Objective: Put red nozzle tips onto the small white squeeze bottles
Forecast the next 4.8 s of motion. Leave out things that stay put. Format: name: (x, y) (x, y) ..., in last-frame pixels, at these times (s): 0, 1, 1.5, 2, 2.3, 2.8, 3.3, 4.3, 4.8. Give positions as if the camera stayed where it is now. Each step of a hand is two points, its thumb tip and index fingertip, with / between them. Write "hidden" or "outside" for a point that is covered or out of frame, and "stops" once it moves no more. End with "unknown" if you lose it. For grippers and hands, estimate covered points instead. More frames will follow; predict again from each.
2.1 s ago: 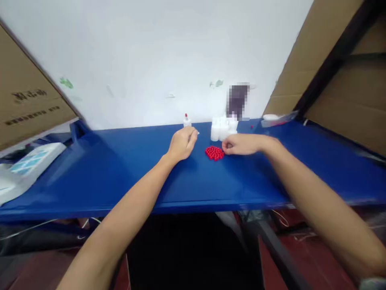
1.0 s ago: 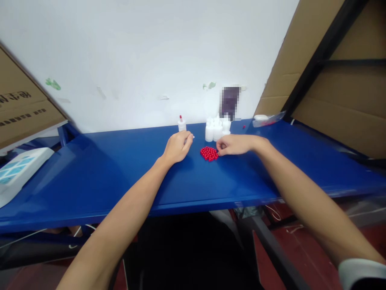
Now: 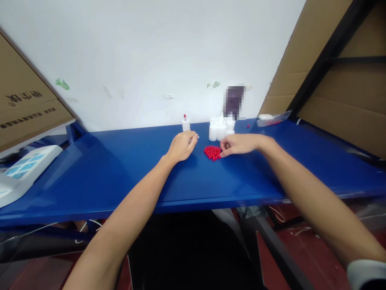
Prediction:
left hand: (197, 136)/(195, 145) (198, 137)/(195, 146) (199, 137)/(195, 147) (199, 138)/(195, 147) (199, 138)/(195, 147) (199, 138)/(195, 147) (206, 137)/(207, 140) (198, 140)/(196, 147) (200, 139)/(200, 144)
right hand: (221, 157)/(227, 154) (220, 155)/(226, 153) (222, 152)/(224, 152) (223, 154)/(226, 154) (225, 159)/(231, 161) (220, 159)/(229, 161) (205, 142)/(209, 146) (233, 115)/(237, 124) (230, 118)/(234, 125)

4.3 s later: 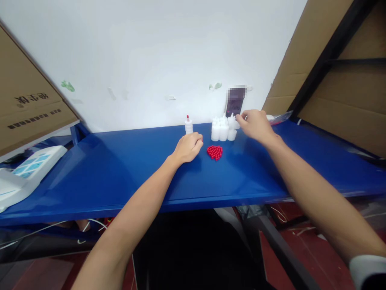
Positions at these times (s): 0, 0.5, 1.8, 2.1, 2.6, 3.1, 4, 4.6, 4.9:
small white squeeze bottle: (197, 143) (198, 142) (198, 143) hidden hidden hidden (205, 145) hidden hidden
left hand: (201, 140)/(198, 147) (203, 139)/(203, 144) (202, 141)/(208, 141) (219, 157)/(218, 146) (220, 159)/(220, 147) (219, 158)/(219, 148) (215, 147)/(214, 142) (208, 141)/(214, 132) (206, 137)/(211, 128)
right hand: (235, 115)/(238, 125) (232, 119)/(236, 126) (226, 147)/(229, 148) (227, 151)/(234, 152) (229, 158)/(231, 157) (227, 156)/(230, 156) (224, 157)/(230, 156) (216, 140)/(219, 141) (209, 143)/(208, 144)

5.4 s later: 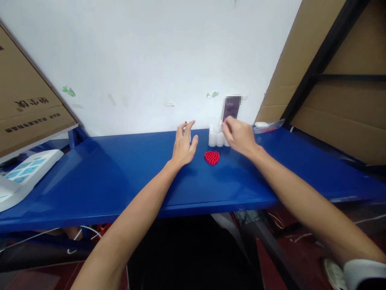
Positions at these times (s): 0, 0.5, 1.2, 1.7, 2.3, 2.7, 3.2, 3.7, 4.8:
small white squeeze bottle with red tip: (187, 133) (187, 133) (186, 134) (186, 135) (185, 135) (203, 144) (204, 143) (206, 140) (194, 142)
left hand: (197, 136)/(194, 123) (192, 139)/(190, 128) (189, 139)/(188, 128) (190, 138)/(189, 129) (186, 136)/(187, 132) (206, 145)/(208, 141) (206, 145)/(209, 141) (210, 144)/(213, 139) (198, 143)/(198, 140)
right hand: (224, 125)/(222, 129) (232, 126)/(233, 130) (232, 123)/(235, 128) (233, 127)/(232, 130) (230, 124)/(235, 128) (209, 137)/(206, 138) (210, 138)/(212, 141) (211, 129)/(218, 139) (223, 153)/(224, 154)

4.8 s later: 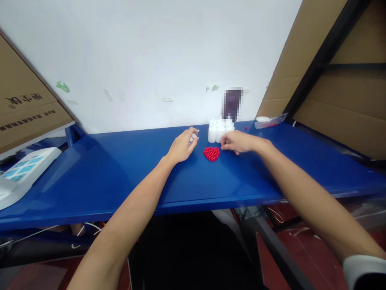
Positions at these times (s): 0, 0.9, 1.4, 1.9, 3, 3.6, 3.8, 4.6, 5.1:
left hand: (197, 139)/(198, 136) (198, 139)/(198, 137) (198, 139)/(199, 136) (198, 139)/(199, 137) (206, 145)/(207, 131) (204, 144)/(205, 136) (204, 143)/(205, 137) (204, 143)/(205, 138) (201, 143)/(203, 140)
right hand: (223, 149)/(224, 150) (222, 148)/(219, 150) (219, 148)/(217, 150) (219, 149)/(216, 150) (216, 128)/(221, 135) (214, 136)/(217, 141) (213, 135)/(215, 141) (219, 134)/(220, 138) (216, 133)/(216, 135)

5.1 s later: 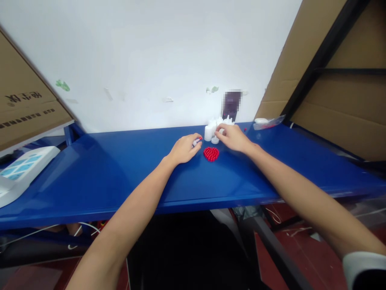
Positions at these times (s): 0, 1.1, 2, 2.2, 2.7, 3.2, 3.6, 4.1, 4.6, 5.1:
left hand: (201, 143)/(203, 141) (200, 144)/(203, 141) (199, 144)/(203, 141) (199, 144)/(202, 142) (199, 145)/(202, 143) (199, 144)/(202, 143) (199, 144)/(201, 143) (204, 144)/(207, 138) (203, 139)/(197, 146) (191, 136)/(190, 143)
right hand: (216, 133)/(216, 136) (217, 134)/(220, 137) (219, 146)/(213, 146) (219, 146)/(213, 147) (220, 145)/(214, 148) (219, 145)/(213, 148) (218, 144)/(212, 147) (206, 139)/(207, 144) (221, 127)/(220, 130) (218, 131)/(218, 134)

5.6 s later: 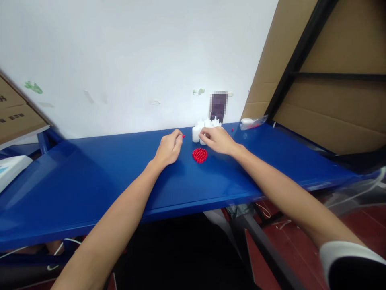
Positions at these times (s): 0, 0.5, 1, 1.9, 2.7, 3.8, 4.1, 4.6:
small white squeeze bottle with red tip: (177, 140) (185, 146) (177, 138) (179, 142) (183, 144) (186, 145) (183, 145) (187, 142)
left hand: (181, 135)/(183, 141) (193, 140)/(187, 151) (179, 134)/(181, 142) (182, 138)/(180, 148) (189, 140)/(191, 144) (192, 141)/(189, 151) (187, 137)/(187, 149) (192, 137)/(191, 145)
right hand: (200, 135)/(202, 141) (192, 142)/(198, 145) (202, 132)/(209, 139) (206, 148)/(203, 150) (189, 146)/(191, 149) (195, 135)/(197, 142) (190, 145)/(193, 147) (192, 136)/(199, 144)

